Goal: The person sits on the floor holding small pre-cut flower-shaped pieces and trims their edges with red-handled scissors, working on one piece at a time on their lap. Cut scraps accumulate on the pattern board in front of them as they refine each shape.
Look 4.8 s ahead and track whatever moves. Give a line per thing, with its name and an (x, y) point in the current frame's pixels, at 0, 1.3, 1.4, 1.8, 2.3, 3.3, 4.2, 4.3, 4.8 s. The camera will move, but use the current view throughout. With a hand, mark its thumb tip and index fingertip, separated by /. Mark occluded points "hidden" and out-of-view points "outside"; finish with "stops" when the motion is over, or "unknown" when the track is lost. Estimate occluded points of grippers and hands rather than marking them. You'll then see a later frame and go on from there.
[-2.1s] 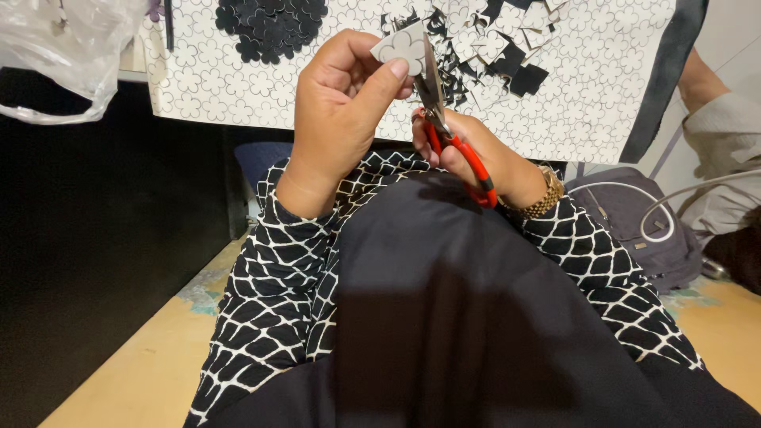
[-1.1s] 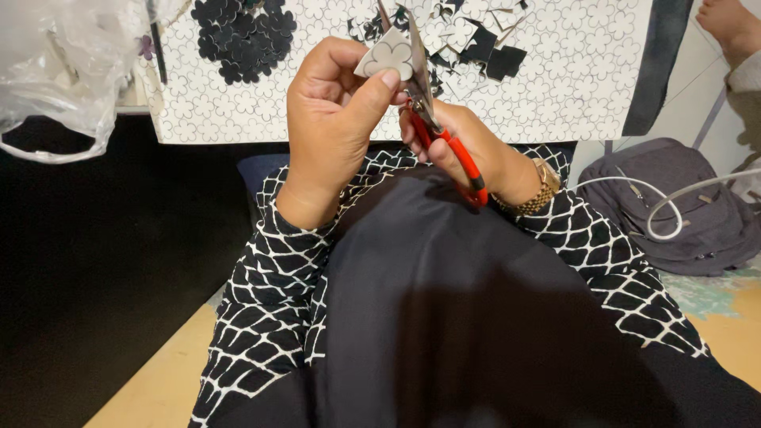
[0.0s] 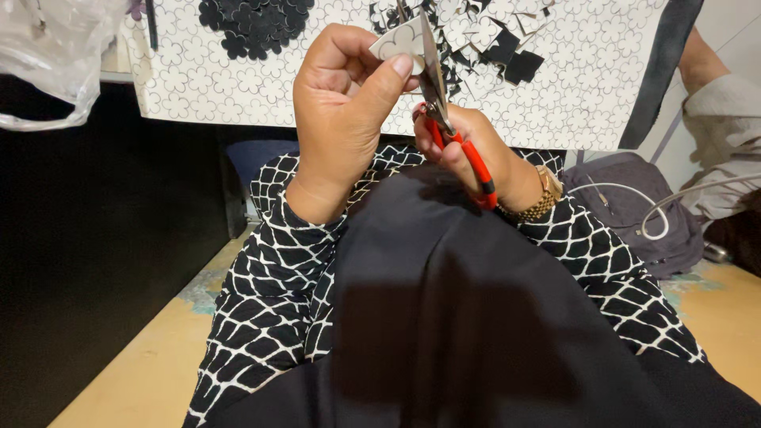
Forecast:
red-handled scissors: (441, 117) (414, 119) (409, 113) (386, 21) (337, 7) (393, 105) (401, 126) (399, 125) (404, 115)
small white flower-shaped piece: (401, 46) (381, 52) (384, 49) outside outside (349, 62) (371, 82) (368, 83) (371, 74)
left hand: (400, 65)/(384, 54) (366, 72)/(348, 61) (369, 65)/(348, 56) outside outside (350, 70)/(336, 65) (362, 88)/(355, 86) stops
right hand: (450, 150)/(426, 145) (420, 155)/(414, 155) (416, 152)/(404, 146) (380, 83)/(383, 62) (332, 82)/(388, 7) (402, 153)/(382, 139) (407, 171)/(376, 139) (404, 164)/(379, 143) (409, 155)/(398, 154)

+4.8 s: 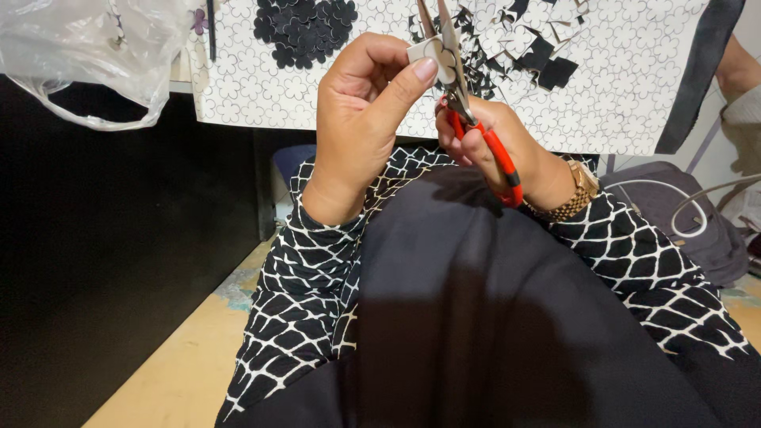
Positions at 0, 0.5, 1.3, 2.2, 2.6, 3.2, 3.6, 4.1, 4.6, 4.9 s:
small white flower-shaped piece: (432, 59) (426, 62) (417, 65) (416, 67) (416, 66) (402, 62) (403, 59) stops
left hand: (424, 71)/(416, 69) (417, 68)/(409, 66) (411, 65)/(403, 65) (410, 68)/(404, 67) (411, 68)/(405, 67) (400, 56)/(394, 57) (402, 61)/(399, 53) (416, 69)/(409, 56) (415, 77)/(411, 74) (407, 70)/(404, 70)
right hand: (469, 139)/(450, 144) (470, 143)/(458, 148) (462, 143)/(460, 148) (464, 144)/(462, 152) (463, 141)/(463, 149) (455, 140)/(463, 152) (459, 144)/(462, 151) (464, 138)/(464, 148) (465, 144)/(463, 153) (464, 145)/(463, 155)

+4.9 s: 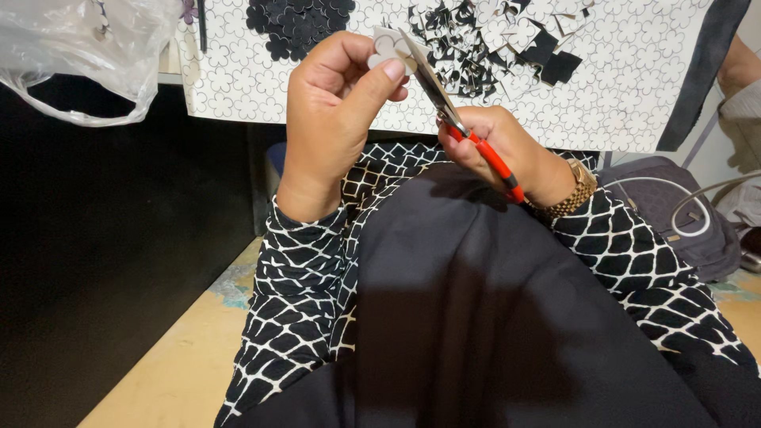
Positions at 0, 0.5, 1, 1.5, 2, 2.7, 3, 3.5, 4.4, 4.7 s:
small white flower-shaped piece: (392, 51) (405, 54) (408, 47) (409, 58) (416, 63) (432, 72) (428, 71) (427, 72) (431, 71) (423, 71)
left hand: (394, 66)/(391, 66) (402, 72)/(389, 67) (393, 62)/(379, 51) (401, 73)/(383, 59) (402, 76)/(387, 65) (422, 85)/(414, 78) (420, 79)/(412, 72) (420, 76)/(416, 70) (428, 77)/(422, 78) (418, 74)/(415, 75)
right hand: (455, 146)/(455, 156) (456, 151)/(452, 156) (458, 146)/(453, 156) (456, 152)/(456, 159) (455, 153)/(443, 155) (474, 154)/(429, 145) (472, 153)/(429, 142) (474, 149)/(442, 151) (468, 141)/(455, 150) (467, 142)/(459, 152)

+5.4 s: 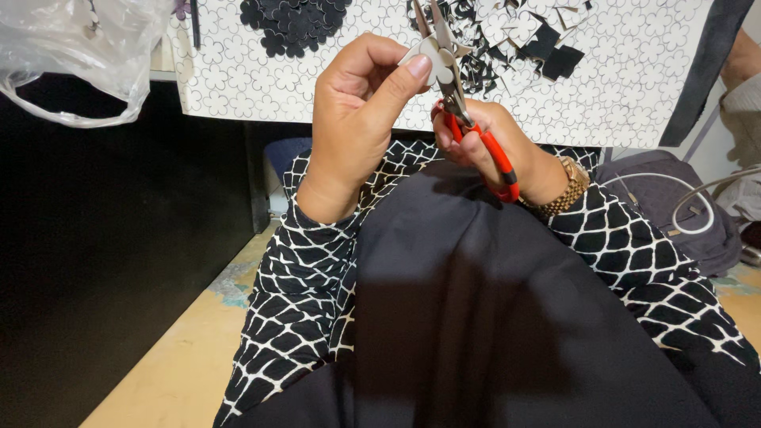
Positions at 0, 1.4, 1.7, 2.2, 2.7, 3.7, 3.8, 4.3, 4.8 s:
small white flower-shaped piece: (429, 61) (392, 58) (386, 44) (401, 52) (409, 54) (399, 55) stops
left hand: (418, 67)/(417, 68) (385, 47)/(380, 58) (380, 46)/(377, 42) (406, 60)/(396, 44) (414, 64)/(405, 47) (403, 66)/(386, 41) (404, 65)/(385, 37) (408, 69)/(411, 68) (405, 70)/(404, 69)
right hand: (471, 140)/(450, 147) (449, 142)/(449, 153) (447, 137)/(450, 149) (453, 151)/(436, 143) stops

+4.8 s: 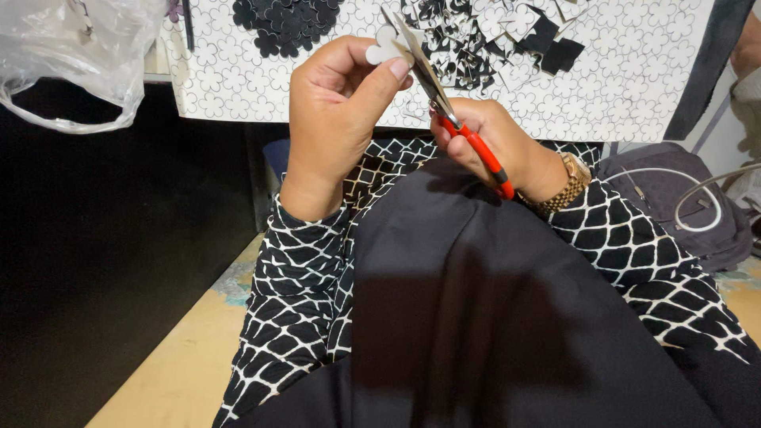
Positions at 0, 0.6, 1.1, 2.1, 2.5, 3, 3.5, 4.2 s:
small white flower-shaped piece: (392, 45) (394, 40) (395, 45) (398, 51) (400, 56) (410, 63) (420, 67) (418, 65)
right hand: (450, 146)/(450, 146) (447, 144)/(448, 147) (451, 146)/(450, 148) (449, 148)/(443, 150) (449, 152)/(431, 143) (455, 145)/(420, 134) (464, 145)/(422, 139) (462, 138)/(432, 143)

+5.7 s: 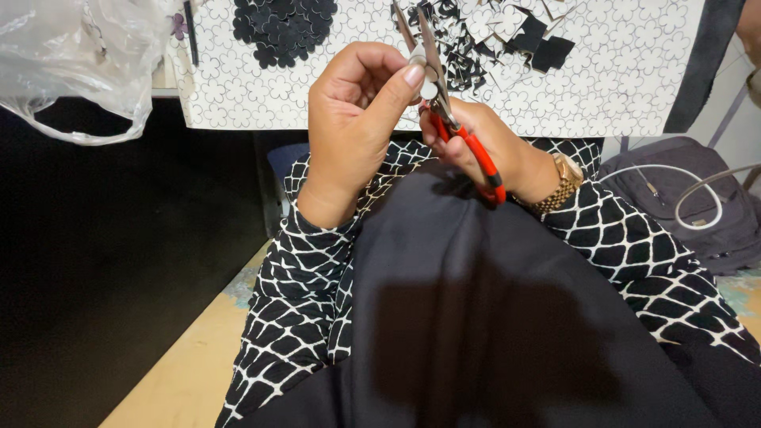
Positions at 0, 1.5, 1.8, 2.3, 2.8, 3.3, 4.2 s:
red-handled scissors: (442, 108) (433, 107) stops
small white flower-shaped piece: (422, 75) (404, 74) (397, 74) (383, 67) (367, 63) (366, 62) (366, 54)
left hand: (413, 74)/(407, 68) (392, 70)/(387, 66) (385, 68)/(379, 62) (379, 63)/(371, 54) (373, 63)/(362, 48) (369, 66)/(341, 38) (358, 62)/(324, 20)
right hand: (449, 144)/(432, 139) (443, 145)/(438, 146) (442, 147)/(442, 149) (440, 145)/(439, 149) (434, 139)/(437, 148) stops

